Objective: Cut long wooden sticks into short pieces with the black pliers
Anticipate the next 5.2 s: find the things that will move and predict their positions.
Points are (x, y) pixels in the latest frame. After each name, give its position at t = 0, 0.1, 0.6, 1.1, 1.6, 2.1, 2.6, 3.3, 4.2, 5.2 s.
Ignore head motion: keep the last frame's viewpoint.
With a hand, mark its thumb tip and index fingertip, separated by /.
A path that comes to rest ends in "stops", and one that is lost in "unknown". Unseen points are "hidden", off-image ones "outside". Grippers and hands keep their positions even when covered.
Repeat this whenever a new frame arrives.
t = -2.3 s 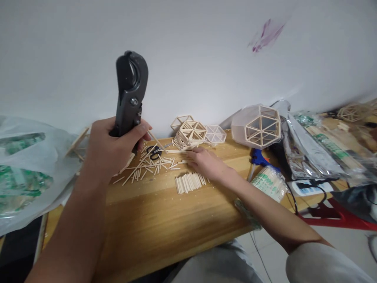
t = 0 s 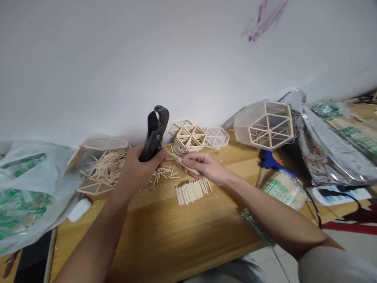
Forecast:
black pliers: (154, 137) (160, 137) (162, 144) (178, 149) (178, 150) (178, 150) (177, 150) (170, 173) stops
wooden stick: (184, 164) (184, 164) (189, 153) (193, 153) (192, 154) (192, 154) (192, 154) (184, 170) stops
left hand: (167, 150)/(165, 156) (167, 152)/(164, 158) (164, 153)/(163, 143) (177, 160)/(179, 139) (177, 159)/(180, 140) (177, 159)/(179, 141) (176, 159)/(177, 143) (167, 181)/(165, 171) (167, 177)/(163, 182) (163, 178)/(162, 179)
right hand: (182, 162)/(182, 169) (181, 161)/(183, 171) (190, 148)/(183, 158) (191, 146)/(189, 159) (191, 146)/(186, 158) (190, 147)/(187, 157) (191, 146)/(186, 158) (190, 168)/(187, 169) (180, 167)/(183, 175) (178, 173)/(180, 177)

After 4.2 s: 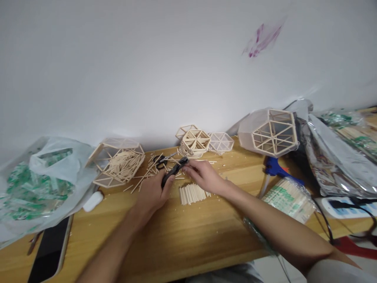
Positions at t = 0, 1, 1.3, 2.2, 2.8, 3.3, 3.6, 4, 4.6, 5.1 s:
black pliers: (175, 170) (175, 171) (178, 176) (165, 164) (166, 165) (175, 169) (177, 171) stops
wooden stick: (184, 167) (185, 169) (186, 172) (185, 169) (185, 170) (188, 173) stops
left hand: (172, 176)/(168, 182) (169, 177)/(167, 178) (173, 179)/(167, 183) (162, 169)/(158, 181) (161, 170)/(158, 182) (170, 175)/(162, 173) (171, 176)/(164, 173) stops
right hand: (184, 167)/(187, 175) (182, 172)/(184, 176) (187, 168)/(182, 169) (181, 172)/(184, 173) (184, 173)/(185, 169) (184, 172)/(185, 160) stops

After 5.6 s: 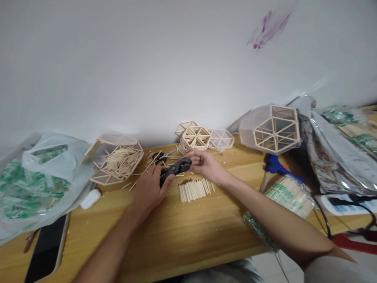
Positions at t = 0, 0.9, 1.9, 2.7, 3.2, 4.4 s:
black pliers: (176, 168) (163, 162) (161, 164) (161, 163) (160, 162) (163, 164)
wooden stick: (188, 171) (186, 169) (180, 175) (180, 177) (178, 182) hidden
left hand: (171, 174)/(165, 173) (172, 172)/(169, 176) (174, 175)/(171, 177) stops
right hand: (185, 170)/(185, 159) (184, 163)/(185, 163) (180, 176)/(184, 176) (178, 186)/(177, 177) (177, 197)/(169, 175) (198, 200)/(189, 183)

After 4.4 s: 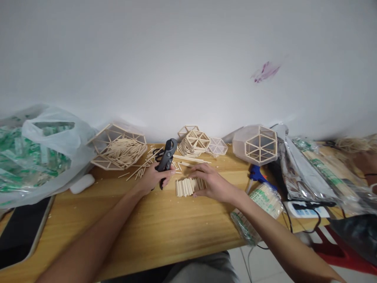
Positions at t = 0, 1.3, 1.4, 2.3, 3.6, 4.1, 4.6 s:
right hand: (193, 195)/(187, 179) (192, 196)/(184, 178) (191, 196)/(184, 178) (196, 195)/(188, 176) (203, 193)/(195, 175) (202, 191)/(193, 175) (198, 190)/(194, 176)

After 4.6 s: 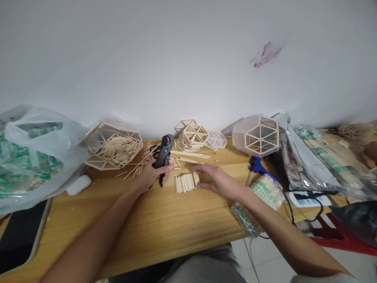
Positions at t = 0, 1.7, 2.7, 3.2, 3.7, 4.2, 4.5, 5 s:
black pliers: (164, 153) (148, 148) (156, 161) (156, 159) (169, 163) (174, 164) stops
long wooden stick: hidden (190, 153) (189, 152) (188, 152) (194, 159) (198, 162) stops
left hand: (174, 167)/(172, 168) (159, 156)/(152, 165) (157, 165)/(156, 160) (158, 163)/(157, 166) (163, 169)/(164, 162) (168, 171)/(169, 165) (170, 171)/(169, 167) (173, 171)/(171, 167)

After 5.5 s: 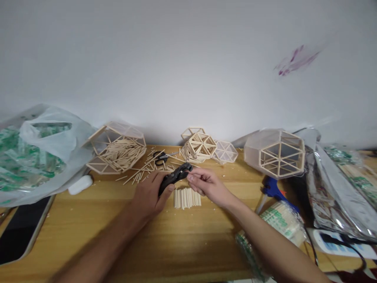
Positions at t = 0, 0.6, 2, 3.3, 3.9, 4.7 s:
black pliers: (176, 175) (176, 173) (176, 172) (172, 169) (152, 166) (127, 156)
long wooden stick: (199, 180) (197, 181) (205, 194) (205, 193) (172, 182) (156, 168)
left hand: (170, 184)/(171, 176) (170, 179)/(165, 183) (170, 180)/(164, 174) (166, 176)/(163, 182) (154, 181)/(163, 179) (120, 166)/(143, 166)
right hand: (187, 176)/(187, 183) (187, 174)/(181, 179) (188, 172)/(190, 180) (189, 172)/(182, 171) (198, 163)/(200, 165) (194, 174)/(189, 171)

